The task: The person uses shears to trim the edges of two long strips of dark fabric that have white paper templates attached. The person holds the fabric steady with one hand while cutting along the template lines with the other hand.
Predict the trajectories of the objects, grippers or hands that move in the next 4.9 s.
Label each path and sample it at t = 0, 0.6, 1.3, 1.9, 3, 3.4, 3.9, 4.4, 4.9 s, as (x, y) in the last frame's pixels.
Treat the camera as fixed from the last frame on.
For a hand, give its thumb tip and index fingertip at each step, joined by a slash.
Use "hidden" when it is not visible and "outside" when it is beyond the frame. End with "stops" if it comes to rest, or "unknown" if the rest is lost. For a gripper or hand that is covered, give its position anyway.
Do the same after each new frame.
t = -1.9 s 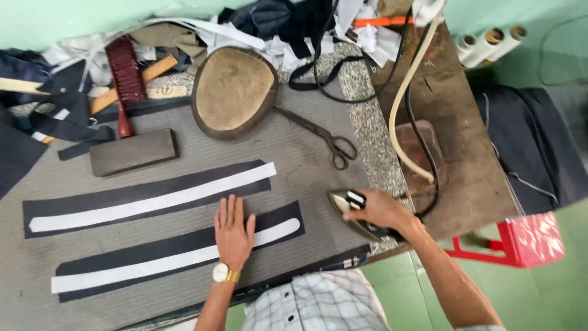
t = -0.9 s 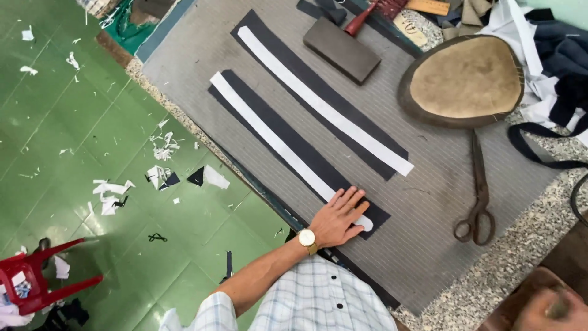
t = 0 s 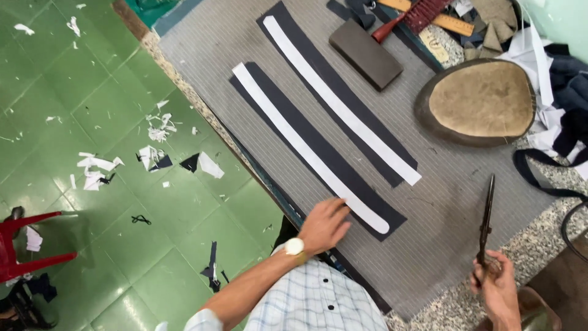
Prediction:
large dark tailor's shears: (484, 234) (412, 268) (303, 166) (293, 146) (288, 139) (288, 141) (279, 131) (275, 126) (269, 119)
left hand: (349, 224)/(349, 207) (295, 211)/(298, 213) (261, 136)/(266, 142) (266, 121)/(268, 127) stops
right hand: (477, 268)/(490, 255) (429, 307)/(408, 282) (312, 188)/(308, 187) (304, 168)/(299, 170) (295, 158)/(298, 161) (296, 165)/(296, 164) (287, 151)/(287, 154) (283, 145)/(285, 149) (276, 139)/(279, 142)

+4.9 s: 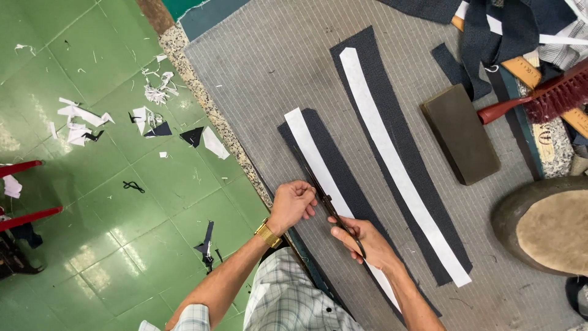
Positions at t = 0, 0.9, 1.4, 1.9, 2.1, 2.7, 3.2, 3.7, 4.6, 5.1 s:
large dark tailor's shears: (328, 204) (320, 190) (336, 223) outside outside outside outside (468, 329) (472, 322) (471, 319)
dark fabric strip with round-ended white template: (341, 204) (341, 204) (341, 204) (341, 204) (340, 203) (338, 219) (332, 224) stops
short thin dark fabric offcut: hidden (299, 160) (266, 187) (254, 238) (254, 238) (254, 238) hidden hidden hidden hidden
left hand: (313, 193)/(316, 196) (309, 196)/(312, 198) (255, 239)/(251, 244) (370, 310)/(374, 283) outside/(411, 313) outside/(402, 325) (436, 303)/(430, 301) (447, 288)/(441, 291) (439, 283)/(437, 288) (440, 284)/(439, 288)
right hand: (332, 231)/(330, 222) (321, 212)/(318, 212) (346, 255)/(336, 240) outside outside outside outside outside outside outside

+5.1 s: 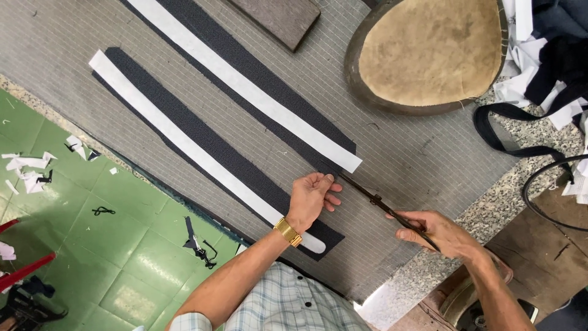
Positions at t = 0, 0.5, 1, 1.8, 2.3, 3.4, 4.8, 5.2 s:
large dark tailor's shears: (379, 202) (376, 200) (369, 195) (351, 183) (339, 172) (323, 160) (274, 134) (257, 123)
left hand: (331, 177)/(333, 183) (330, 178)/(334, 184) (330, 178)/(335, 184) (329, 180)/(333, 185) (325, 184)/(329, 189) (326, 185)/(330, 192) (327, 185)/(323, 199) (326, 184)/(321, 199)
right hand: (395, 235)/(392, 216) (393, 230)/(391, 217) (387, 226)/(385, 213) (368, 213)/(366, 204) (351, 200)/(353, 191) (334, 189)/(337, 181) (284, 161)/(300, 172) (268, 149)/(278, 160)

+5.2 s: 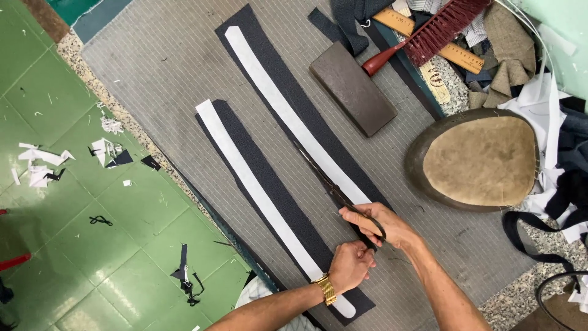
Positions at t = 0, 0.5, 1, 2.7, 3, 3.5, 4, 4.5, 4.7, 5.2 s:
large dark tailor's shears: (334, 190) (327, 181) (323, 172) (417, 326) outside outside (422, 319) outside (424, 320) (421, 313)
dark fabric strip with point-ended white template: (301, 133) (301, 133) (301, 133) (312, 141) (308, 137) (318, 172) (311, 165) stops
long tapering dark fabric offcut: (351, 223) (357, 231) (356, 223) (186, 213) stops
left hand: (371, 252)/(367, 266) (374, 252)/(371, 266) (375, 252)/(367, 265) (385, 263)/(390, 229) (381, 269)/(389, 233) (368, 308)/(370, 273) (349, 277)/(358, 252) stops
right hand: (342, 215)/(346, 226) (335, 202)/(335, 207) (328, 192)/(337, 206) outside outside outside outside outside outside outside/(429, 329)

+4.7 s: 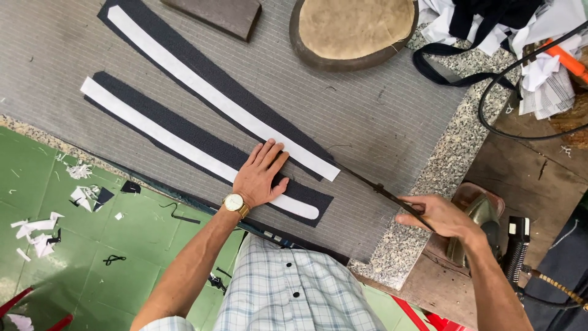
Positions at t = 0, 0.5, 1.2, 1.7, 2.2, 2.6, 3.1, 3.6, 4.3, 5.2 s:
large dark tailor's shears: (380, 189) (371, 182) (369, 183) (367, 183) (355, 177) (353, 176) (341, 167) (331, 162) (321, 158) (298, 145)
left hand: (290, 179)/(289, 153) (290, 179)/(288, 153) (289, 179)/(288, 154) (290, 179)/(288, 153) (289, 179)/(288, 154) (288, 179)/(288, 153) (287, 179)/(287, 153) (285, 177)/(285, 153) (284, 177)/(284, 153) (244, 154)/(244, 129)
right hand: (398, 220)/(399, 201) (382, 214)/(386, 194) (383, 213)/(387, 197) (380, 213)/(385, 200) (361, 206)/(370, 193) (368, 204)/(371, 195) (350, 196)/(355, 186) (334, 191)/(342, 180) (325, 184)/(335, 174) (298, 169)/(309, 160)

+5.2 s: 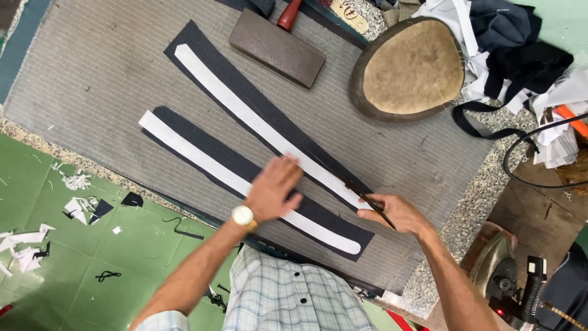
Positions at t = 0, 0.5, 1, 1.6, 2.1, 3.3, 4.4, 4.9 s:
large dark tailor's shears: (354, 188) (344, 182) (328, 169) (309, 157) (294, 145) (269, 126) (234, 99) (220, 86)
left hand: (303, 195)/(301, 171) (240, 144)/(235, 114) (237, 144)/(235, 113) (213, 123)/(207, 91) (209, 125)/(205, 91) stops
right hand: (357, 214)/(361, 202) (352, 208)/(355, 198) (331, 197)/(338, 186) (309, 181)/(318, 174) (292, 172)/(305, 165) (269, 150)/(283, 150) (232, 120)/(245, 128) (216, 106)/(232, 116)

